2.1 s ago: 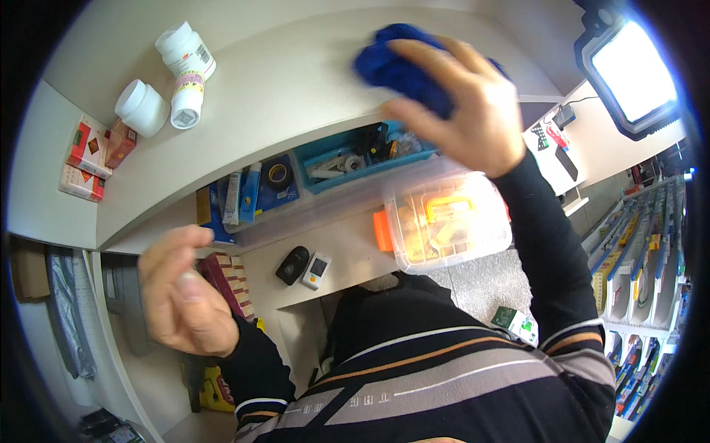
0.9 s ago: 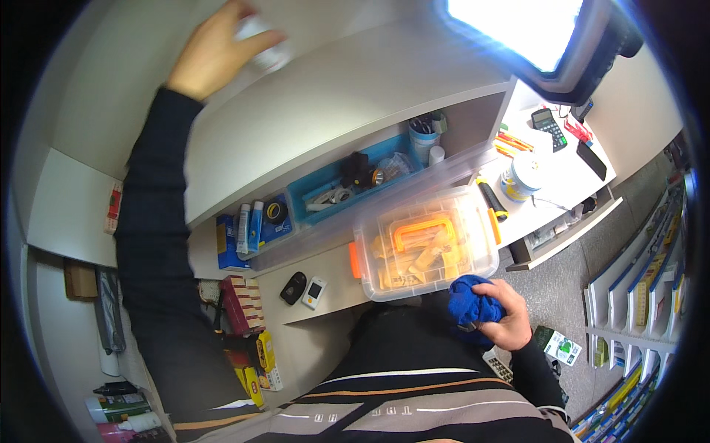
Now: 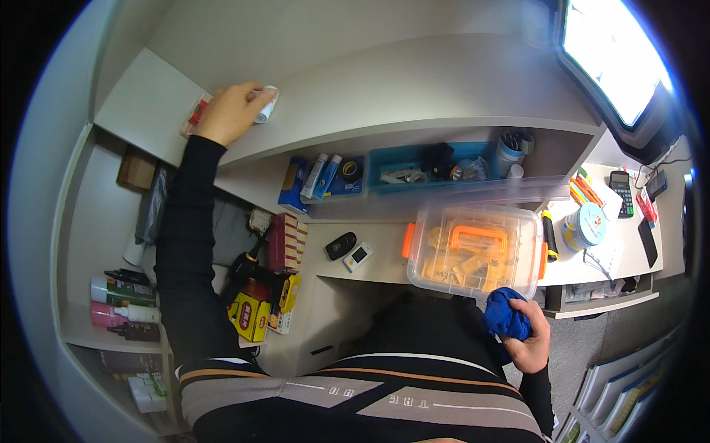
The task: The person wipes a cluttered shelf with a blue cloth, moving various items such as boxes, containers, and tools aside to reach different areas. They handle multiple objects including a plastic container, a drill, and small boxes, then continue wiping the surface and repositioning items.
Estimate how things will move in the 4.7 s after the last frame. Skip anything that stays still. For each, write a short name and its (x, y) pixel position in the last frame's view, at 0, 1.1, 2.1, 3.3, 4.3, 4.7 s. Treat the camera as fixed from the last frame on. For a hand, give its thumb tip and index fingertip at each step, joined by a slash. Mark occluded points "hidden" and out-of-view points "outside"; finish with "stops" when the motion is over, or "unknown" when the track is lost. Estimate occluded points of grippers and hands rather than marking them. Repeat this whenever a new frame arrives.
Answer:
blue cloth: (505, 315) (567, 322) (628, 258) stops
slim white bottle with pink label: (265, 105) hidden hidden (497, 30) stops
wide white pill bottle: hidden (241, 101) (465, 29) stops
long translucent plastic strip: (427, 197) (427, 197) (435, 181) (408, 116) (412, 126) (411, 126)
left hand: (270, 93)/(258, 86) (242, 90)/(233, 85) (385, 186)/(397, 163) (324, 152)/(325, 140) (334, 155)/(338, 147) (333, 149)/(335, 139)
right hand: (505, 340)/(512, 306) (585, 313)/(584, 298) (650, 234)/(659, 237) (567, 160)/(545, 129) (573, 156)/(553, 128) (571, 150)/(552, 128)

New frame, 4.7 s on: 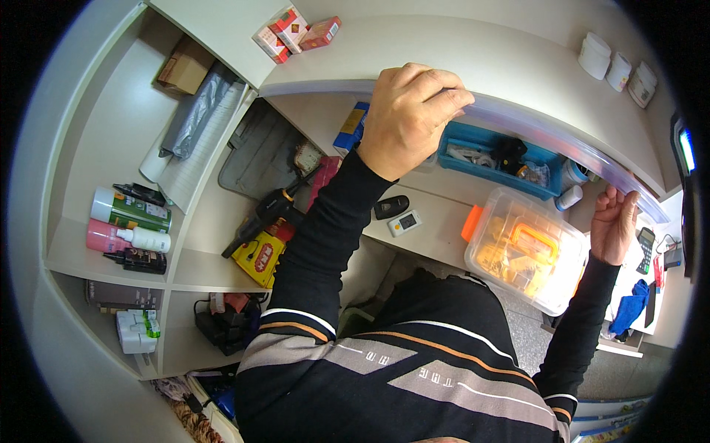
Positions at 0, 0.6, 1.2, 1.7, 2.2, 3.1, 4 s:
long translucent plastic strip: (497, 113) (505, 114) (540, 128) (549, 127) (534, 108) (469, 96) (469, 96)
clear plastic container with orange handle: (527, 250) (527, 250) (527, 250) (527, 250) (527, 250) (517, 248) (271, 78)
left hand: (453, 108)/(466, 100) (422, 95)/(424, 80) (414, 95)/(422, 85) (414, 88)/(419, 73) (449, 88)/(456, 70) (449, 220)/(440, 189) (133, 151)/(139, 116)
right hand: (635, 199)/(626, 173) (618, 179)/(604, 172) (614, 176)/(596, 164) (619, 172)/(600, 165) (630, 178)/(615, 173) (570, 278)/(576, 268) outside

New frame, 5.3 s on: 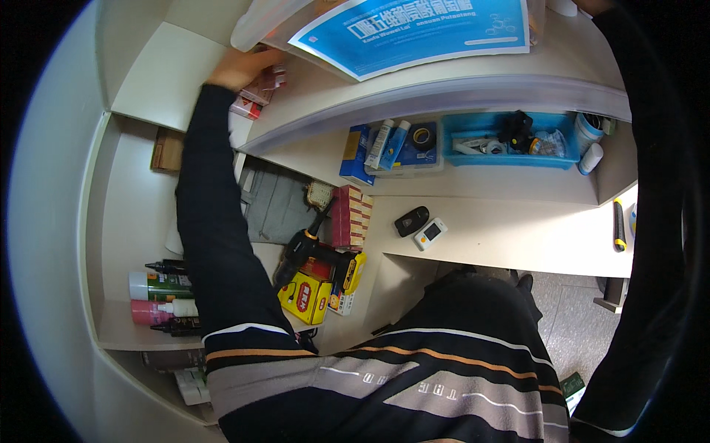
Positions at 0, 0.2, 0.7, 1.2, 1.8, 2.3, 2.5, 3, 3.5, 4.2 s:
clear plastic container with orange handle: hidden (399, 21) (394, 21) (317, 53) (296, 46) stops
small red box: (266, 80) (246, 103) (261, 87) hidden hidden hidden hidden hidden hidden hidden
small white device with screen: (429, 234) (429, 234) (429, 234) (429, 234) (429, 234) (430, 225) (435, 221) (458, 250) (490, 37) (417, 8)
black electric shaver: (412, 220) (412, 220) (412, 220) (412, 220) (412, 220) (421, 212) (421, 208) (468, 262) (379, 228) (287, 122)
left hand: (280, 59)/(272, 53) (241, 105)/(234, 77) (245, 90)/(256, 53) (235, 108)/(223, 90) (337, 190)/(340, 180) (426, 235)/(418, 199) (431, 235)/(433, 198) (456, 235)/(474, 221) (407, 263)/(406, 184) (311, 123)/(301, 65)

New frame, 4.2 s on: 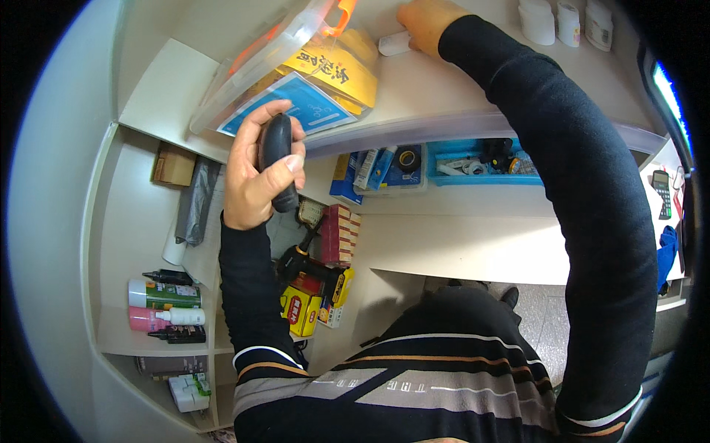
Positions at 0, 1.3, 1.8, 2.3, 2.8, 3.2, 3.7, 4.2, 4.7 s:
black electric shaver: (277, 155) (389, 73) stops
round light blue tin: (628, 227) (628, 227) (628, 227) (625, 220) (590, 264) (489, 251) (411, 239) stops
small clear bottle with blue label: hidden hidden (589, 188) (589, 188) (589, 188) (589, 188) (592, 188) (590, 233) (547, 179)
left hand: (300, 160)/(291, 105) (423, 240)/(427, 232) (521, 280)/(533, 265) (567, 298)/(576, 286) (579, 300)/(596, 239) (497, 274)/(483, 233) (420, 251)/(387, 229) (440, 267)/(432, 247) (480, 272)/(492, 263)
right hand: (413, 31)/(414, 32) (565, 177)/(553, 149) (628, 243)/(646, 228) (617, 232)/(636, 197) (582, 292)/(604, 237) (494, 279)/(495, 232) (592, 195)/(598, 182) (577, 242)/(584, 226) (537, 193)/(551, 183)

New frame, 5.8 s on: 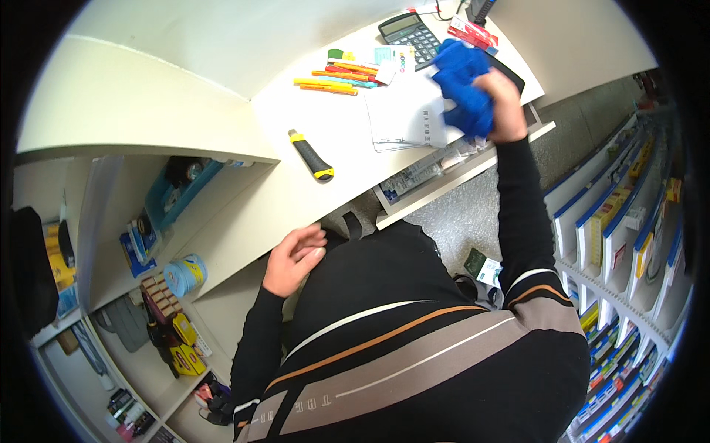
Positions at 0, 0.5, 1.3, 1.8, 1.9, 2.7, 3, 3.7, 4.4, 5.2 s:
blue cloth: (464, 86) (319, 253) (280, 182) (207, 246) (198, 256) (232, 228) (206, 256) (229, 233) stops
round light blue tin: (185, 275) (185, 275) (189, 265) (229, 338) (244, 345) (183, 272) (178, 278) (187, 290) (283, 200) (228, 235)
maroon shrink-wrapped pack of boxes: (159, 299) (159, 299) (159, 299) (159, 299) (159, 299) (159, 299) (159, 299) (166, 289) stops
left hand: (320, 253)/(315, 221) (314, 254)/(304, 228) (196, 262)/(165, 254) (238, 348)/(209, 343) (252, 354)/(225, 351) (201, 271)/(172, 258) (176, 285)/(150, 288) (173, 296)/(167, 289) (160, 301)/(157, 296) (175, 325)/(182, 328)
right hand: (469, 86)/(464, 85) (334, 259)/(317, 227) (290, 205)/(272, 182) (219, 255)/(200, 245) (208, 262)/(191, 258) (231, 219)/(210, 209) (196, 266)/(184, 260) (212, 298)/(179, 275) (306, 210)/(284, 169) (195, 305)/(182, 307)

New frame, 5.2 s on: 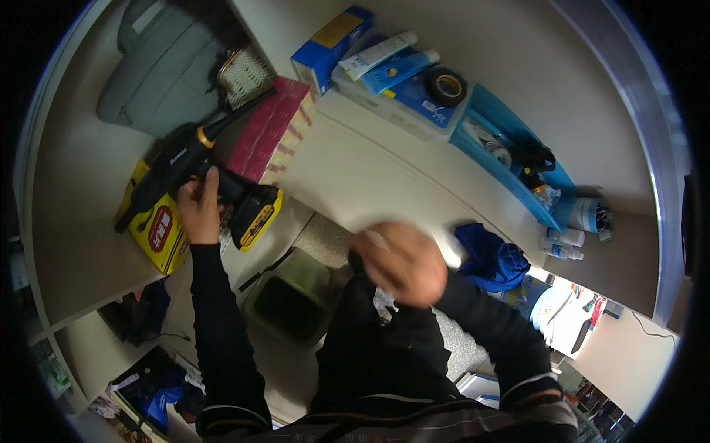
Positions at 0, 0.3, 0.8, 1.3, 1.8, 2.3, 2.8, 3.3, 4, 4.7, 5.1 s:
round light blue tin: (537, 301) (537, 301) (537, 301) (537, 301) (537, 301) (537, 301) (537, 301) (522, 337) (254, 276) (192, 324) (169, 291)
black and yellow cordless drill: (194, 164) (194, 162) (185, 168) (181, 191) (183, 176) (209, 132) (219, 138) (219, 165) stops
maroon shrink-wrapped pack of boxes: (273, 130) (266, 146) (451, 201) (499, 208) stops
maroon and white shrink-wrapped pack of boxes: hidden hidden (283, 135) (283, 135) (363, 271) (523, 207) stops
left hand: (213, 173)/(206, 180) (210, 153)/(214, 151) (194, 170)/(202, 170) (185, 198)/(193, 190) (186, 178)/(196, 176) (224, 120)/(231, 131) (221, 149)/(215, 147) (459, 357)/(505, 314) (226, 306)/(240, 265) (189, 331)/(181, 315) (154, 298)/(159, 292)
right hand: (369, 259)/(353, 239) (286, 143)/(256, 126) (463, 216)/(469, 177) (358, 174)/(336, 141) (382, 271)/(366, 231) (513, 222)/(534, 190) (517, 308)/(559, 277) (498, 353)/(549, 323) (415, 349)/(410, 314) (469, 341)/(465, 320) (470, 354)/(473, 333)

